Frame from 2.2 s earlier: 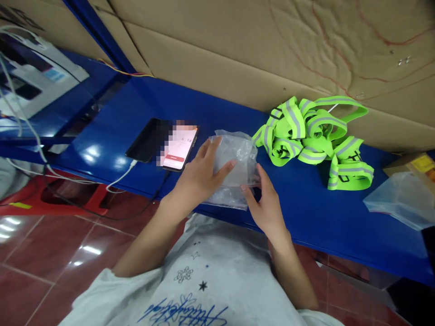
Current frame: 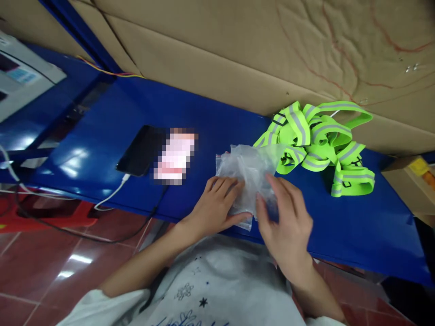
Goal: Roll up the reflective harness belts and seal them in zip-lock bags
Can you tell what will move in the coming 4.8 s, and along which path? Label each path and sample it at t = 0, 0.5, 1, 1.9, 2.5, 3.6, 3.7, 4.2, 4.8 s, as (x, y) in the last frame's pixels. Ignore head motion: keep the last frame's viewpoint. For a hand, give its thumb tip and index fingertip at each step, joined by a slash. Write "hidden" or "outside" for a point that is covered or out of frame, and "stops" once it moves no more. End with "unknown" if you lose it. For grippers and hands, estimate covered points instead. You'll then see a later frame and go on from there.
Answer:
stack of clear zip-lock bags: (235, 188) (237, 190) (239, 186) (235, 182) (235, 161) (182, 104) stops
clear zip-lock bag: (257, 174) (254, 179) (245, 184) hidden hidden hidden hidden hidden hidden
neon green reflective harness belt: (287, 154) (287, 154) (287, 154) (287, 154) (287, 154) (289, 152) (286, 150) (296, 147) (281, 192)
left hand: (251, 216)/(245, 183) (228, 195)/(233, 193) (216, 193)/(219, 207) (234, 231)/(239, 206) (235, 196)/(249, 186) (281, 152)/(279, 121) (269, 149)/(269, 124) (284, 172)/(293, 135) (325, 157)/(312, 173)
right hand: (263, 199)/(270, 177) (254, 201)/(265, 179) (261, 211)/(254, 205) (224, 175)/(222, 153) (278, 162)/(268, 150) (293, 167)/(286, 159) (294, 163)/(297, 146) (308, 156)/(307, 147) (276, 166)/(271, 162)

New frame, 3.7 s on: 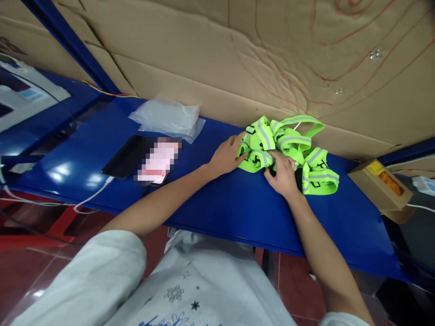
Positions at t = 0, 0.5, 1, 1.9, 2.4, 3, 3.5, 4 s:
neon green reflective harness belt: (258, 156) (262, 152) (243, 188) (237, 187) (237, 204) (244, 196) (249, 199) (236, 220)
left hand: (245, 155)/(244, 134) (257, 174)/(261, 142) (258, 148)/(264, 167) (205, 187)/(201, 182) (223, 193)/(221, 175) (211, 170)/(214, 163) (226, 199)/(234, 176) (222, 228)/(229, 209)
right hand: (267, 167)/(268, 152) (274, 158)/(275, 153) (247, 168)/(246, 166) (241, 195)/(240, 178) (244, 203)/(234, 189) (228, 170)/(227, 166) (236, 164)/(238, 160) (270, 212)/(247, 178)

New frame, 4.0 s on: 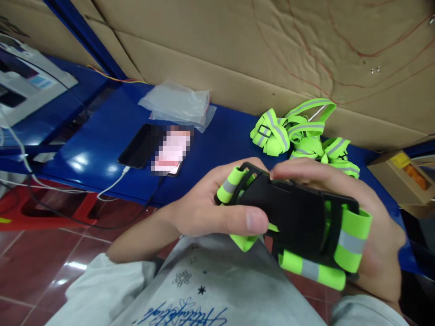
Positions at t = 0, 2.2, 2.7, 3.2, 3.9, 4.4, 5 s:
neon green reflective harness belt: (292, 222) hidden hidden (287, 181) (269, 184) (270, 185) (263, 185)

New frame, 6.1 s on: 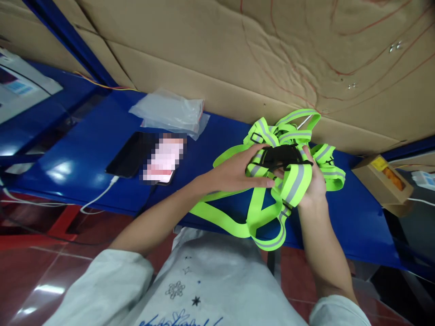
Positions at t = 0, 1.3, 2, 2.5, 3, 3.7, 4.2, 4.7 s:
neon green reflective harness belt: (265, 186) (254, 189) (247, 193) (242, 194) (245, 192) (243, 197) stops
left hand: (274, 184)/(275, 150) (272, 164)/(268, 165) (268, 174)/(265, 166) (268, 162)/(269, 157) (268, 170)/(274, 173) (270, 169)/(265, 154) (259, 176)/(263, 166) unknown
right hand: (303, 142)/(280, 154) (279, 162)/(265, 159) (254, 168)/(251, 144) (256, 160)/(251, 136) (266, 136)/(256, 120) (260, 147)/(252, 135) (255, 156)/(250, 142) (249, 156)/(250, 125)

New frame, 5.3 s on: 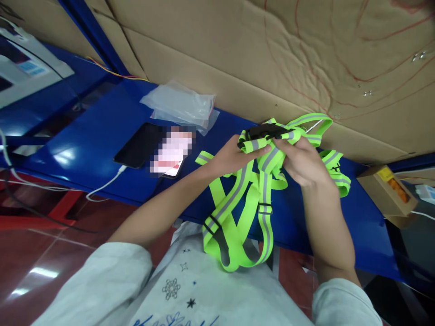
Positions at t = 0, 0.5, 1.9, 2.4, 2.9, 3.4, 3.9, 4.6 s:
neon green reflective harness belt: (250, 190) (250, 189) (257, 186) (258, 188) (259, 184) (254, 185) (254, 186) (263, 177)
left hand: (274, 147)/(270, 143) (276, 157)/(276, 145) (279, 175)/(280, 165) (274, 178)/(274, 173) (279, 156)/(280, 154) (278, 154)/(281, 150) unknown
right hand: (273, 133)/(258, 128) (264, 143)/(267, 112) (270, 154)/(268, 131) (268, 157)/(270, 156) (268, 147)/(276, 127) (273, 138)/(261, 130) (273, 165)/(273, 143) unknown

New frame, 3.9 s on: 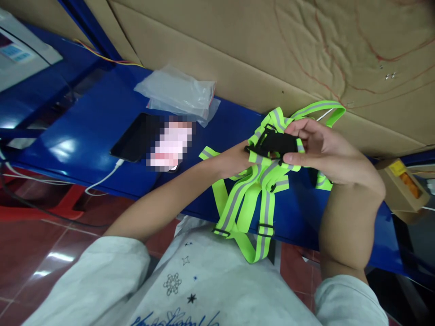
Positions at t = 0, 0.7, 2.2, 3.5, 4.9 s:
neon green reflective harness belt: (258, 181) (268, 172) (266, 169) (257, 177) (263, 164)

